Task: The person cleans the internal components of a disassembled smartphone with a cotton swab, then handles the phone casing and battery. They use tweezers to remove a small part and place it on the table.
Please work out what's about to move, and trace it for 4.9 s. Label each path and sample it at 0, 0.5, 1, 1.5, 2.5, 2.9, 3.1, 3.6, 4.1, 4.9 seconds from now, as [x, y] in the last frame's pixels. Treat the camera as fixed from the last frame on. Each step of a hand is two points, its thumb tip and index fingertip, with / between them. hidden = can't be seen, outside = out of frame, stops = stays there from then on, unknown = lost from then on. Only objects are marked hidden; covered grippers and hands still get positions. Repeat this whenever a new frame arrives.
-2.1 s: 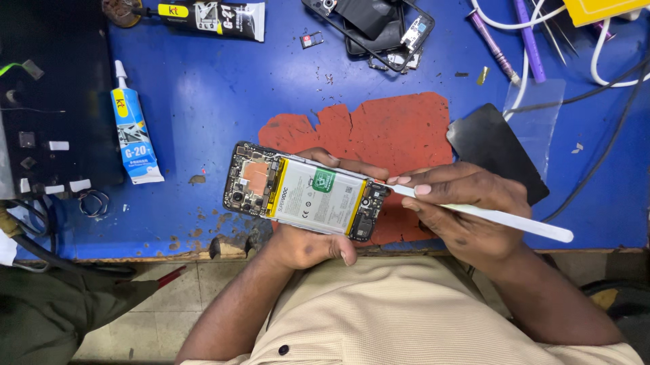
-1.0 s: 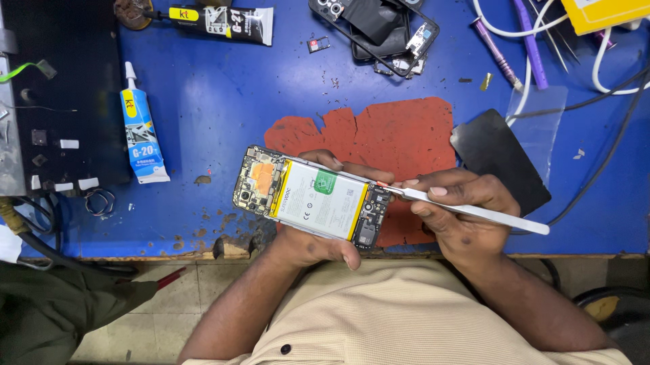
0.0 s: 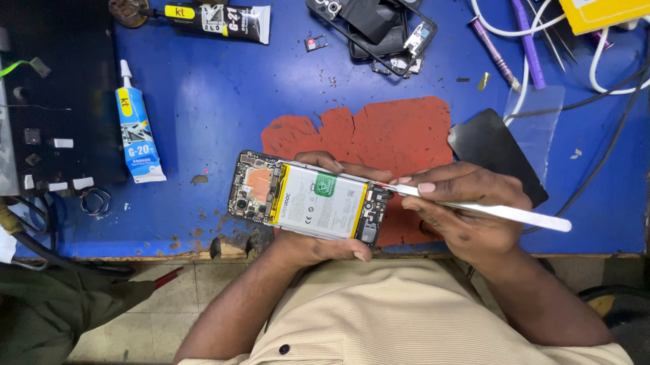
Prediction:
opened smartphone chassis with battery: [308, 199] [308, 200] [310, 200] [311, 200] [301, 188] [311, 179] [340, 185] [383, 169] [384, 144] [387, 145]
metal tweezers: [477, 208] [468, 214] [461, 204] [461, 194] [445, 136] [436, 138] [469, 154] stops
black phone display panel with orange flex connector: hidden hidden hidden hidden hidden hidden hidden [383, 177] [382, 158] [386, 158]
left hand: [367, 255]/[339, 172] [361, 258]/[338, 171] [360, 260]/[340, 172] [378, 250]/[343, 171] [369, 227]/[330, 154] [319, 224]/[343, 143] [321, 226]/[383, 159] [332, 163]/[387, 108] [331, 128]/[420, 124] [335, 134]/[412, 101]
right hand: [409, 200]/[426, 190] [415, 210]/[435, 195] [421, 207]/[441, 192] [424, 198]/[443, 188] [434, 147]/[449, 146] [406, 188]/[422, 150] [395, 210]/[389, 202] [421, 140]/[408, 134] [428, 135]/[423, 132] [425, 140]/[418, 126]

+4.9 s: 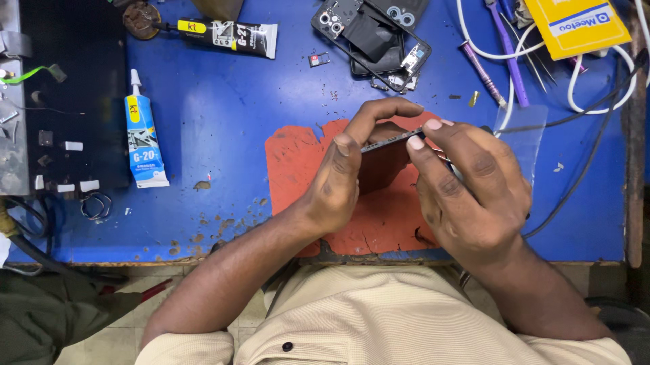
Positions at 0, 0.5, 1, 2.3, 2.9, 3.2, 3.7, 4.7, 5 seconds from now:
opened smartphone chassis with battery: [386, 154] [384, 162] [389, 157] [388, 155] [382, 156] [382, 159] [367, 169] [346, 177] [349, 183]
black phone display panel with orange flex connector: [385, 166] [382, 174] [383, 172] [392, 168] [385, 172] [384, 173] [372, 182] [349, 184] [353, 191]
left hand: [339, 142]/[408, 115] [348, 156]/[415, 118] [358, 156]/[417, 107] [388, 165]/[382, 151] [373, 162]/[370, 141] [366, 161]/[367, 139] [348, 162]/[350, 148] [340, 159]/[321, 163] [336, 161]/[320, 166]
right hand: [420, 151]/[415, 137] [409, 162]/[401, 152] [400, 170]/[395, 158] [418, 149]/[418, 147] [417, 159]/[402, 151] [417, 163]/[399, 153] [399, 180]/[383, 168] [370, 218]/[363, 191] [377, 222]/[385, 204]

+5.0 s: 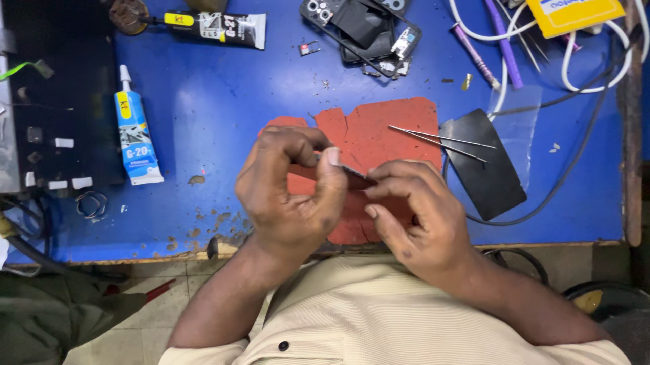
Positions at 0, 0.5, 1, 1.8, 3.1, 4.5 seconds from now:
opened smartphone chassis with battery: [343, 170] [320, 170] [336, 167] [337, 166] [339, 167] [330, 159]
clear plastic sheet: [514, 132] [517, 133] [525, 134] [433, 161] hidden [367, 185]
black phone display panel with orange flex connector: [347, 178] [322, 175] [340, 173] [339, 173] [338, 176] [317, 163]
left hand: [329, 149]/[313, 154] [304, 147]/[281, 158] [333, 147]/[315, 150] [318, 154]/[331, 140] [320, 160]/[330, 151] [335, 136]/[311, 138]
right hand: [373, 210]/[380, 191] [512, 112]/[557, 75] [514, 114]/[547, 88] [426, 166]/[452, 153] [354, 181]/[367, 177] [372, 195]/[382, 178]

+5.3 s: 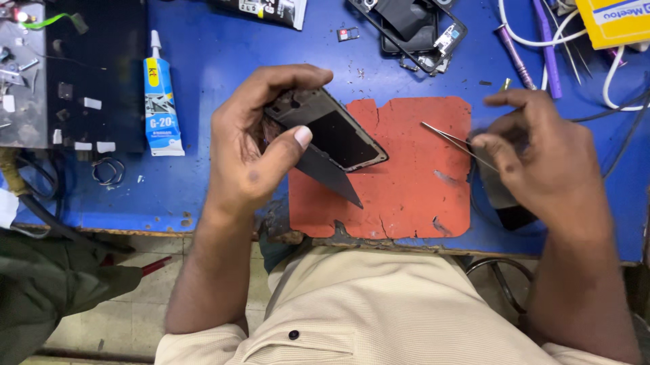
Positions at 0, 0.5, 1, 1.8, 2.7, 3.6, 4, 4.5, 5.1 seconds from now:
opened smartphone chassis with battery: [330, 130] [342, 115] [368, 99] [374, 108] [300, 133] [333, 159] [372, 215] [366, 224] [385, 170]
clear plastic sheet: [498, 162] [522, 141] stops
black phone display panel with orange flex connector: [323, 169] [326, 178] [370, 143] [392, 155] [525, 135] [564, 53] stops
left hand: [300, 136]/[310, 85] [318, 166]/[334, 66] [314, 109]/[374, 74] [345, 125]/[391, 82] [217, 89]/[290, 62] [273, 193]/[316, 123] [323, 281]/[339, 170] [336, 174]/[371, 134] [338, 191]/[351, 108]
right hand: [477, 137]/[496, 96] [322, 208]/[324, 142] [377, 141]/[386, 143] [383, 154]/[389, 137] [505, 156]/[513, 164] [445, 207]/[468, 157] [367, 230]/[364, 178] [380, 209]/[338, 241] [394, 215]/[434, 134]

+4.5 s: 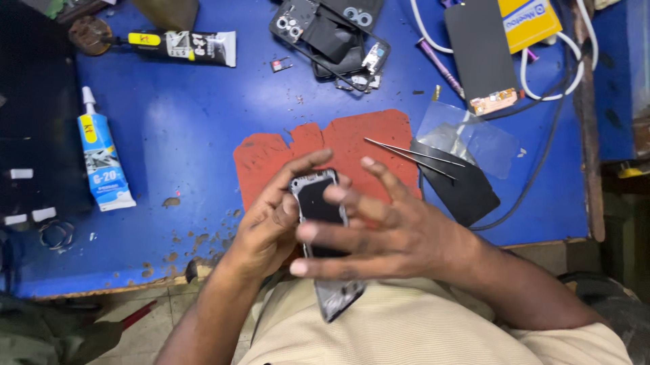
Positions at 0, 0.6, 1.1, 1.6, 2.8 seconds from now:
opened smartphone chassis with battery: [327, 243] [335, 188] [338, 190] [338, 186] [357, 168]
left hand: [285, 202]/[322, 153] [291, 218]/[296, 133] [298, 212]/[299, 135] [299, 218]/[303, 140] outside
right hand: [341, 225]/[300, 266] [357, 228]/[375, 148] [357, 226]/[379, 147] [359, 224]/[377, 144] [371, 192]/[382, 130]

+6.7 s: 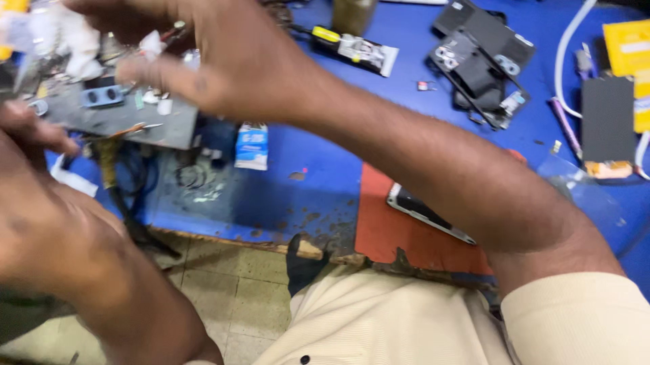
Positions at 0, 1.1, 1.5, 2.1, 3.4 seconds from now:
metal tweezers: hidden [508, 196] [515, 211] [485, 217] [582, 219]
tiny thin metal piece: hidden [413, 210] [438, 214] [475, 221] [487, 237]
left hand: outside/[18, 117] [407, 218]/[418, 208] [464, 210]/[468, 206] [473, 214]/[475, 207] [491, 240]/[490, 229]
right hand: [111, 71]/[84, 9] [503, 203]/[506, 182] [519, 221]/[507, 202] [485, 224]/[473, 194] [496, 246]/[496, 226]

